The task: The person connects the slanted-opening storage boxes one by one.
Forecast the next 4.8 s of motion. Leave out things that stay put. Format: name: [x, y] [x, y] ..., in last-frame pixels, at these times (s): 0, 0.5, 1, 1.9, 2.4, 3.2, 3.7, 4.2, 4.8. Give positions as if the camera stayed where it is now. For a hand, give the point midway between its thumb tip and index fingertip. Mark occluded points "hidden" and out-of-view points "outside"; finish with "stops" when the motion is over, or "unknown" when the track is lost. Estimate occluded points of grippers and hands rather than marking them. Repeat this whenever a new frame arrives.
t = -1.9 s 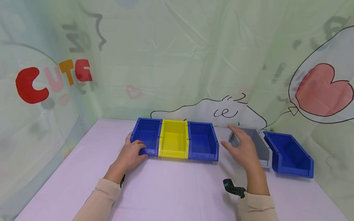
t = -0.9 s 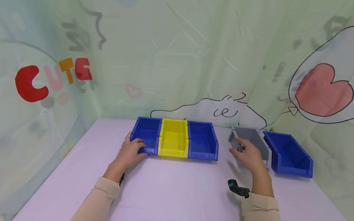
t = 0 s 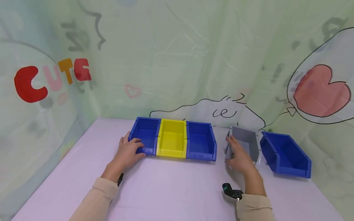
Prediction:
gray storage box: [245, 145] [244, 145] [245, 145] [245, 144] [241, 139] [234, 134] stops
right hand: [234, 149] [235, 149] [235, 148] [238, 146] [236, 143] [230, 141] stops

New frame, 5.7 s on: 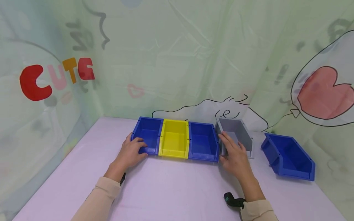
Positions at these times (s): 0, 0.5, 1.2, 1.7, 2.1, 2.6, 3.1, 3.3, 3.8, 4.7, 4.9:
gray storage box: [235, 137] [234, 138] [233, 140] [232, 143] stops
right hand: [228, 146] [224, 149] [224, 150] [223, 151] [223, 151] [225, 147] [242, 141] [250, 140] [274, 142] [279, 154] [279, 156]

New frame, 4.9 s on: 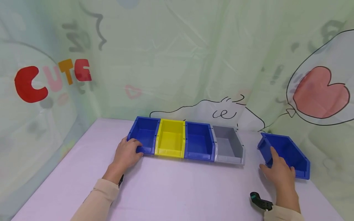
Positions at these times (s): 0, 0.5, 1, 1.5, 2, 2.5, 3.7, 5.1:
blue storage box: [285, 155] [288, 157] [288, 159] [287, 159] [281, 154] [272, 145] [262, 138] [262, 139]
right hand: [275, 155] [275, 158] [275, 159] [275, 159] [272, 156] [266, 150] [258, 144] [258, 143]

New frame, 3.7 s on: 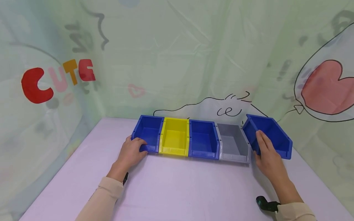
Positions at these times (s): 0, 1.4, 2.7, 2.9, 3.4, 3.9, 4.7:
right hand: [264, 143] [264, 142] [262, 145] [262, 145] [263, 144] [262, 145] [253, 150]

